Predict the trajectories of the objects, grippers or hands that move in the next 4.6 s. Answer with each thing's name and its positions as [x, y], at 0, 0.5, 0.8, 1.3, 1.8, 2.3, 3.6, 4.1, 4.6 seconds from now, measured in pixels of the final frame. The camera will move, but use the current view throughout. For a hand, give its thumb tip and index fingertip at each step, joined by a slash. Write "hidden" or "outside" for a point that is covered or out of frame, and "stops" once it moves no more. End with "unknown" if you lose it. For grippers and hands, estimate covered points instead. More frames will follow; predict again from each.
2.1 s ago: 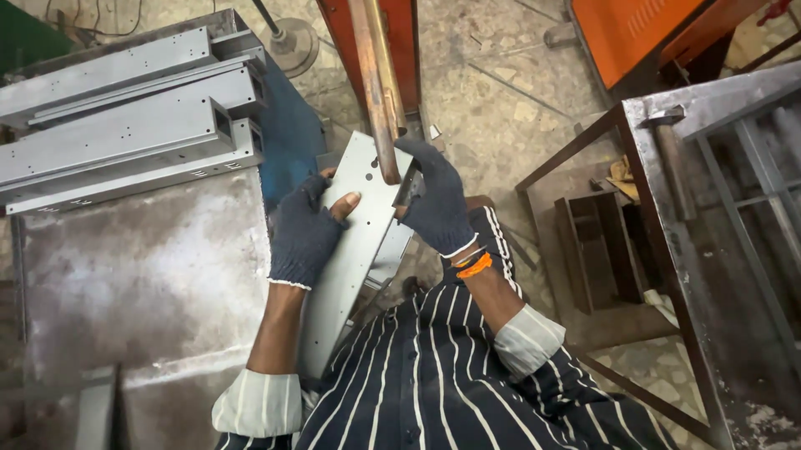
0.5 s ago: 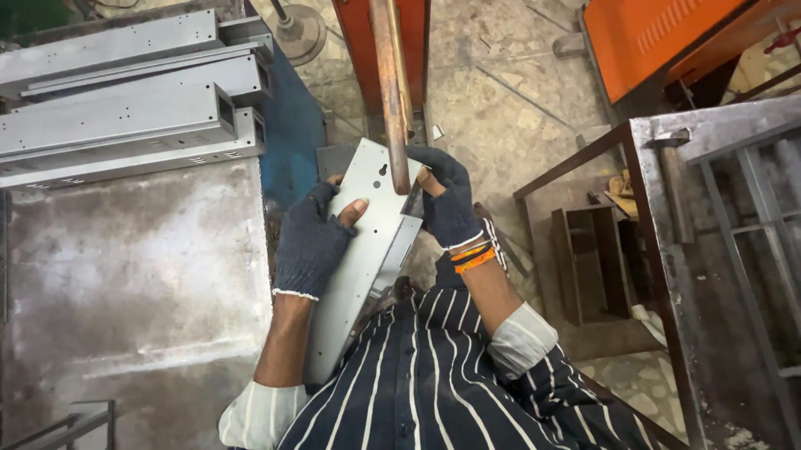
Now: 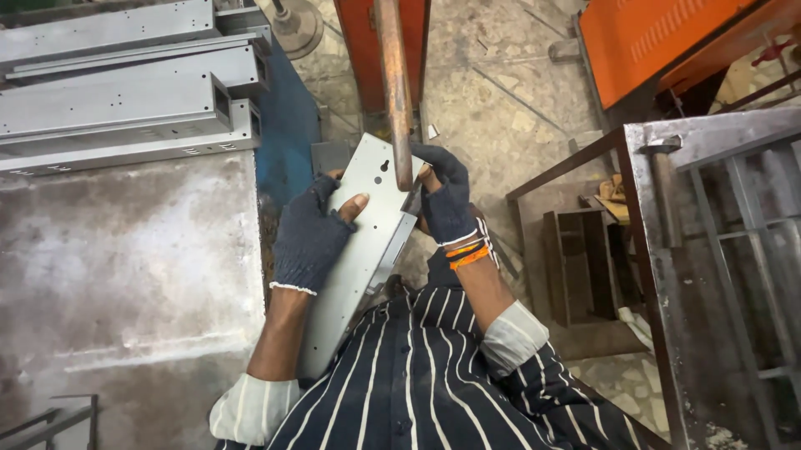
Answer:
grey sheet-metal channel box: [358, 250] [357, 248] [354, 250] [350, 251] [348, 254] [354, 237] [325, 242] [308, 227] [321, 240]
left hand: [366, 197]/[342, 176] [365, 196]/[338, 172] [364, 197]/[336, 174] [363, 197]/[342, 176] [357, 201]/[338, 178] [354, 172]/[346, 166] [352, 174]/[336, 172] [346, 172]/[326, 179] [350, 175]/[329, 189]
right hand: [421, 167]/[411, 153] [426, 171]/[417, 152] [390, 207]/[416, 148] [382, 203]/[417, 153] [389, 198]/[419, 155] [428, 200]/[422, 142] [437, 226]/[428, 164] [432, 239]/[423, 180] [425, 202]/[429, 182]

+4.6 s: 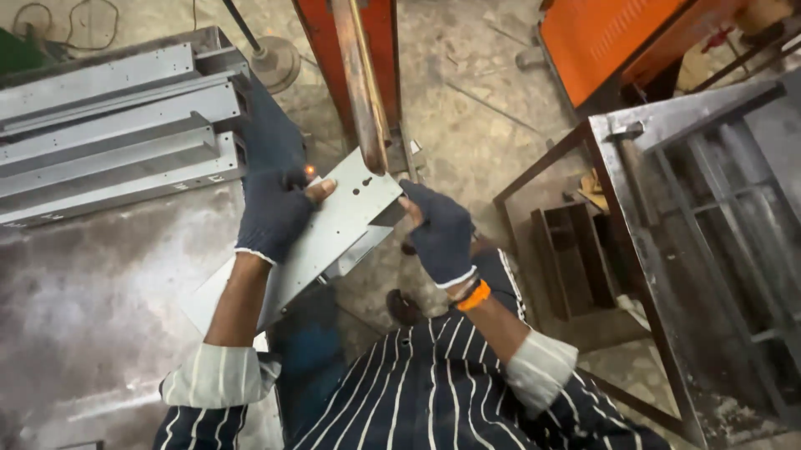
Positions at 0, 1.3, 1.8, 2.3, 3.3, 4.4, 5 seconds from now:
grey sheet-metal channel box: [307, 247] [389, 354] [406, 368] [346, 347] [370, 320] [368, 330] [370, 319]
hammer with wooden handle: [636, 175] [636, 175] [636, 175] [621, 173] [548, 278] [499, 345] [495, 351]
small flat metal piece: hidden [435, 269] [392, 263] [351, 257] [376, 241] [375, 251] hidden
left hand: [329, 184]/[311, 200] [422, 302]/[425, 272] [438, 294]/[422, 300] [363, 264]/[357, 267] [385, 249]/[376, 251] [382, 258]/[373, 256] [366, 249]/[357, 255]
right hand: [402, 202]/[403, 182] [515, 301]/[513, 283] [605, 239]/[614, 223] [614, 208]/[636, 198] [520, 260]/[535, 254] [465, 323]/[468, 290] [474, 277]/[462, 294]

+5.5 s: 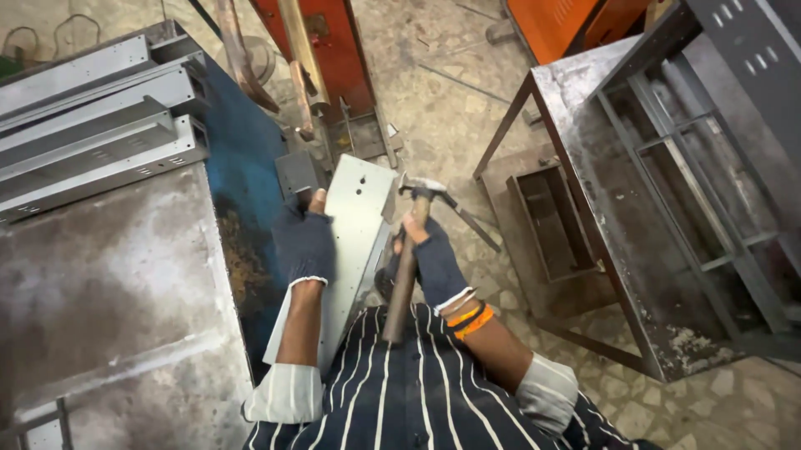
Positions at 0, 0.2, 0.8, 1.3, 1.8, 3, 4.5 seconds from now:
grey sheet-metal channel box: [340, 260] [342, 262] [339, 279] [362, 274] [392, 280] [645, 291] outside
hammer with wooden handle: [408, 260] [407, 256] [475, 230] [585, 128] [601, 114] stops
small flat metal piece: hidden hidden hidden [338, 215] [428, 218] [491, 86] outside
left hand: [322, 193]/[318, 197] [325, 195]/[322, 202] [332, 204]/[324, 208] [358, 215]/[348, 222] [445, 222]/[424, 228] [525, 81]/[530, 94] outside
right hand: [405, 223]/[400, 229] [423, 213]/[415, 218] [456, 216]/[458, 219] [580, 151]/[594, 142] [478, 277]/[471, 242] [623, 322]/[663, 318] [756, 189]/[794, 187]

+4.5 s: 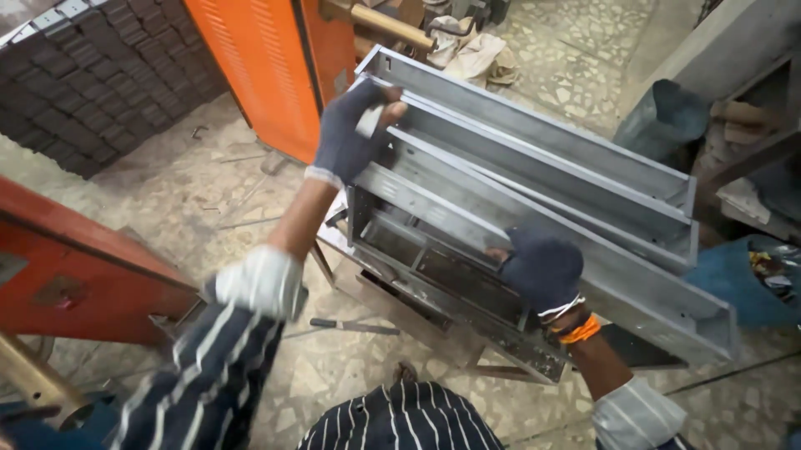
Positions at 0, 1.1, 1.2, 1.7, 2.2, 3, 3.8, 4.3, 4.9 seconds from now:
grey sheet-metal channel box: [532, 231] [533, 216] [533, 213] [530, 220] [509, 187] [498, 174] [513, 167] [498, 165] [502, 153]
grey sheet-metal channel box: [532, 175] [527, 149] [529, 147] [533, 143] [544, 120] [544, 120] [544, 120] [537, 109] [541, 107]
grey sheet-metal channel box: [532, 127] [540, 108] [544, 107] [547, 93] [558, 78] [558, 78] [558, 78] [553, 70] [562, 74]
stack of dark grey metal frames: [444, 262] [444, 262] [444, 262] [444, 262] [444, 262] [468, 241] [475, 227] [476, 231] [483, 224]
small flat metal piece: [369, 121] hidden hidden hidden hidden [431, 189] hidden hidden hidden
left hand: [404, 107]/[393, 97] [477, 110]/[480, 96] [479, 108]/[483, 96] [493, 92]/[492, 83] [512, 73]/[495, 53] [454, 173]/[449, 158] [511, 125]/[505, 97] [540, 103]/[537, 83] [542, 87]/[545, 73]
right hand: [486, 253]/[505, 233] [485, 217]/[502, 199] [483, 217]/[500, 200] [479, 225]/[492, 217] [461, 196]/[469, 178] [450, 267]/[485, 215] [455, 254]/[486, 207] [455, 253]/[483, 212] [457, 246]/[487, 201]

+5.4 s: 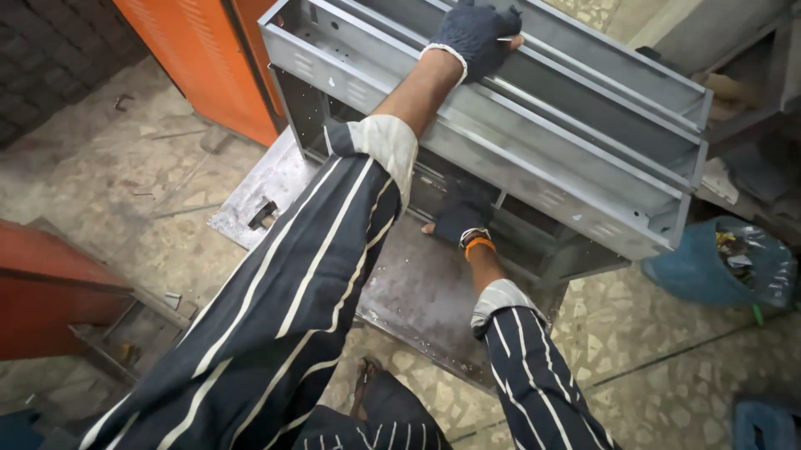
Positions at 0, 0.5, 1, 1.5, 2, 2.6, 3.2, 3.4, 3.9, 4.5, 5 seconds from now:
grey sheet-metal channel box: [473, 125] [472, 130] [457, 124] [459, 130] [459, 131] [459, 134] [447, 134] [449, 133] [451, 136] [474, 150] [474, 150]
grey sheet-metal channel box: [513, 87] [509, 87] [498, 77] [501, 80] [499, 80] [499, 80] [487, 82] [489, 79] [490, 83] [528, 102] [528, 102]
grey sheet-metal channel box: [538, 37] [532, 33] [523, 24] [524, 22] [523, 20] [523, 25] [518, 20] [517, 19] [520, 27] [560, 52] [560, 52]
stack of dark grey metal frames: [451, 200] [450, 206] [442, 202] [439, 206] [435, 204] [435, 203] [430, 206] [429, 205] [431, 200] [452, 215] [452, 215]
small flat metal piece: hidden hidden hidden hidden hidden hidden hidden hidden hidden [500, 29] [292, 160]
left hand: [521, 40]/[512, 29] [515, 44]/[510, 34] [512, 43]/[504, 34] [509, 41]/[504, 32] [514, 50]/[506, 42] [509, 54]/[505, 44] [506, 41]/[507, 34] [507, 39]/[508, 31] [512, 36]/[510, 30] [490, 37]/[501, 11] [312, 175]/[314, 176]
right hand: [423, 231]/[451, 175] [424, 236]/[452, 177] [432, 238]/[459, 185] [433, 238]/[458, 188] [434, 239]/[459, 185] [435, 239]/[457, 189] [430, 243]/[452, 207] [432, 242]/[452, 210] [434, 240]/[458, 196] [415, 237]/[424, 201] [346, 279]/[351, 250]

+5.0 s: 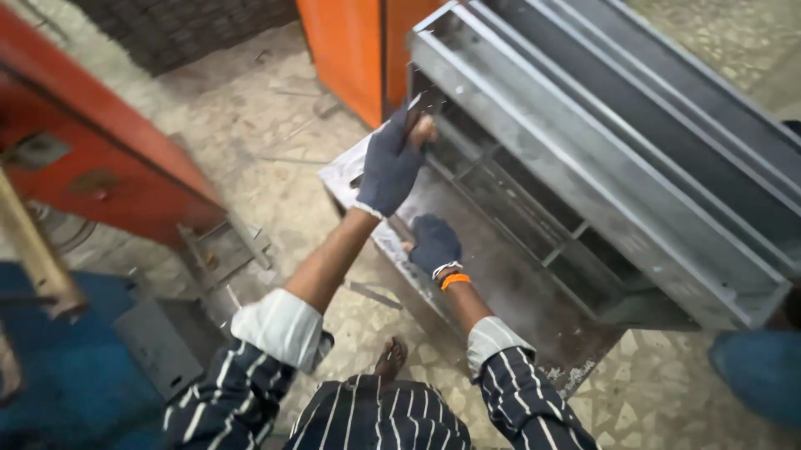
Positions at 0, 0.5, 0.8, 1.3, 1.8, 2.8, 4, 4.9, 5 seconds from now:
flat metal file with black handle: [373, 295] [373, 295] [373, 295] [373, 295] [349, 291] [284, 276] outside hidden hidden
small flat metal piece: [414, 103] hidden hidden hidden hidden hidden outside hidden hidden
left hand: [426, 119]/[425, 124] [311, 233]/[321, 238] [313, 259]/[321, 258] [319, 282]/[324, 280] [327, 265]/[330, 263] [284, 290]/[289, 295] outside outside outside
right hand: [403, 246]/[416, 223] [350, 268]/[344, 243] [352, 289]/[347, 266] [352, 309]/[352, 292] [361, 299]/[359, 291] [289, 277]/[287, 274] outside outside outside

